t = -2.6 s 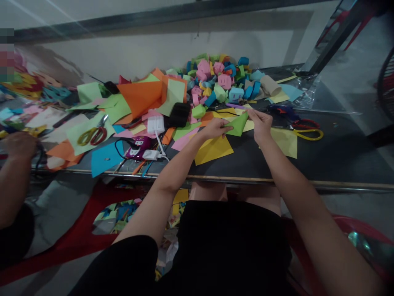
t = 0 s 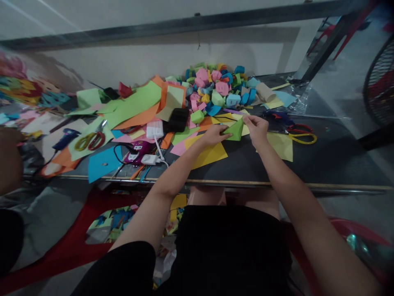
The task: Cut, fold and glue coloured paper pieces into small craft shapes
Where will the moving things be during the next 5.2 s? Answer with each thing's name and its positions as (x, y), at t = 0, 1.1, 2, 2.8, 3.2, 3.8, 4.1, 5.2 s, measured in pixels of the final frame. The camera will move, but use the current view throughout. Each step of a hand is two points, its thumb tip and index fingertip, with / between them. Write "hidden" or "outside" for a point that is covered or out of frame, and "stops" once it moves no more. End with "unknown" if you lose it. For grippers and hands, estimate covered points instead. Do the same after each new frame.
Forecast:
bright green folding paper: (235, 130) (234, 128) (227, 121) (231, 117) stops
left hand: (233, 133)/(222, 135) (233, 129)/(220, 133) (228, 121)/(219, 129) (186, 118)/(178, 111) (188, 120)/(178, 112) (186, 119)/(184, 111) (190, 118)/(187, 112) (205, 115)/(205, 105)
right hand: (242, 116)/(241, 117) (232, 123)/(234, 127) (230, 128)/(232, 133) (236, 121)/(238, 129) stops

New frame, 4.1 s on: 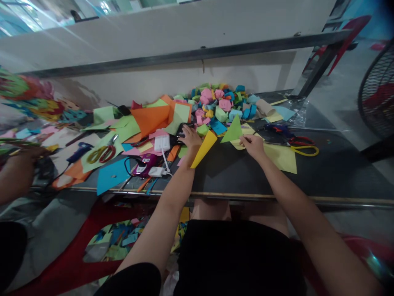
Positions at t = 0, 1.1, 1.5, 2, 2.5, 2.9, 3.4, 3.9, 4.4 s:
bright green folding paper: (234, 131) (233, 131) (232, 130) (236, 131) (235, 132) (227, 139) stops
left hand: (196, 132)/(193, 126) (209, 128)/(209, 120) (233, 136)/(231, 139) (197, 130)/(198, 125) (180, 138)/(181, 131) (177, 138)/(180, 133) (178, 139)/(182, 134) (180, 139)/(184, 133) (185, 131)/(190, 129)
right hand: (239, 136)/(240, 143) (238, 135)/(239, 143) (236, 137)/(238, 144) (240, 135)/(241, 141) (238, 136)/(241, 143) (233, 142)/(236, 147) stops

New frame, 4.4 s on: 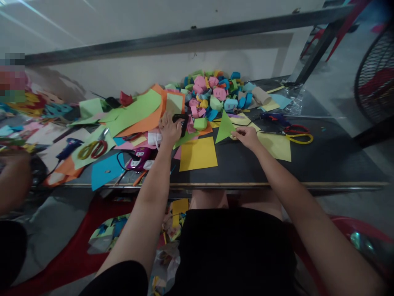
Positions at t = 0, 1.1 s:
left hand: (179, 123)/(184, 121) (166, 118)/(173, 122)

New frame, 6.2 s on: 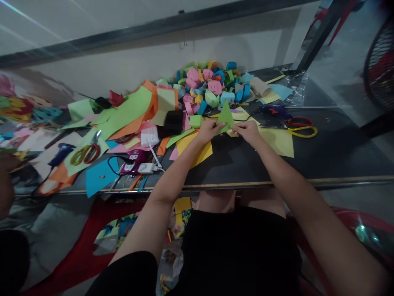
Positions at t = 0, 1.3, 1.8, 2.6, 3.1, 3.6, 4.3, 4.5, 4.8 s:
bright green folding paper: (225, 117) (227, 127) (228, 125) (220, 117) (222, 118) (229, 120) (230, 116) stops
left hand: (228, 121)/(223, 126) (233, 131)/(222, 137) (230, 127)/(218, 137) (220, 120)/(212, 131) (222, 121)/(213, 132) (227, 124)/(227, 123) (231, 132)/(226, 119) (230, 132)/(225, 116) (230, 130)/(225, 115)
right hand: (227, 125)/(231, 131) (226, 122)/(238, 136) (230, 120)/(239, 133) (266, 102)/(253, 128) (245, 107)/(245, 129) (224, 129)/(226, 131) (227, 124)/(229, 114) (227, 123)/(228, 115) (229, 122)/(228, 118)

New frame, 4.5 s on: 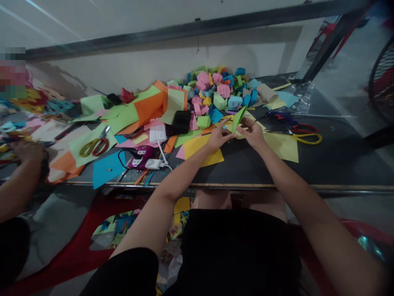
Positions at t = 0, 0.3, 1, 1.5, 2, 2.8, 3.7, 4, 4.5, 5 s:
bright green folding paper: (238, 119) (238, 118) (237, 124) (239, 117) (238, 120) (235, 123) (235, 127) (235, 131) (231, 142) (232, 151)
left hand: (236, 136)/(232, 119) (236, 134)/(232, 119) (229, 125)/(229, 123) (223, 119)/(218, 117) (230, 132)/(221, 115) (219, 126)/(221, 127) (226, 126)/(222, 127) (227, 128)/(223, 131) (223, 124)/(222, 130) (226, 143)/(229, 140)
right hand: (235, 126)/(236, 119) (237, 125)/(235, 122) (240, 127)/(242, 131) (247, 121)/(250, 127) (243, 120)/(244, 125) (250, 117)/(252, 123) (237, 129)/(241, 125) (236, 131)/(238, 127) (241, 134)/(243, 142) (233, 139)/(233, 139)

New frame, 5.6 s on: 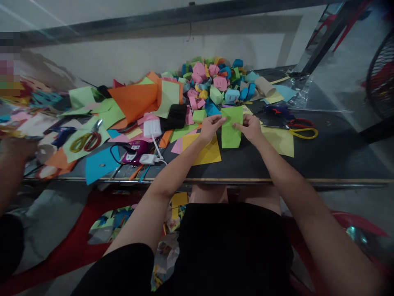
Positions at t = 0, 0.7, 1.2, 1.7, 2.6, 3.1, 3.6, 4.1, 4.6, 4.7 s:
bright green folding paper: (231, 127) (233, 130) (231, 117) (228, 114) (228, 112) (228, 112) (229, 116) (229, 120) (229, 124) (229, 125)
left hand: (225, 116)/(221, 123) (231, 118)/(220, 127) (228, 119)/(222, 126) (227, 118)/(218, 127) (226, 117)/(213, 127) (227, 119)/(211, 126) (229, 123)/(225, 117) (230, 129)/(228, 116) (232, 135)/(227, 133) (232, 136)/(227, 135)
right hand: (230, 124)/(237, 122) (236, 113)/(238, 122) (227, 123)/(232, 128) (224, 130)/(230, 132) (225, 126)/(231, 133) (224, 126)/(230, 134) (226, 123)/(231, 133) (230, 120)/(231, 130) (232, 118)/(234, 128) (231, 119)/(237, 129)

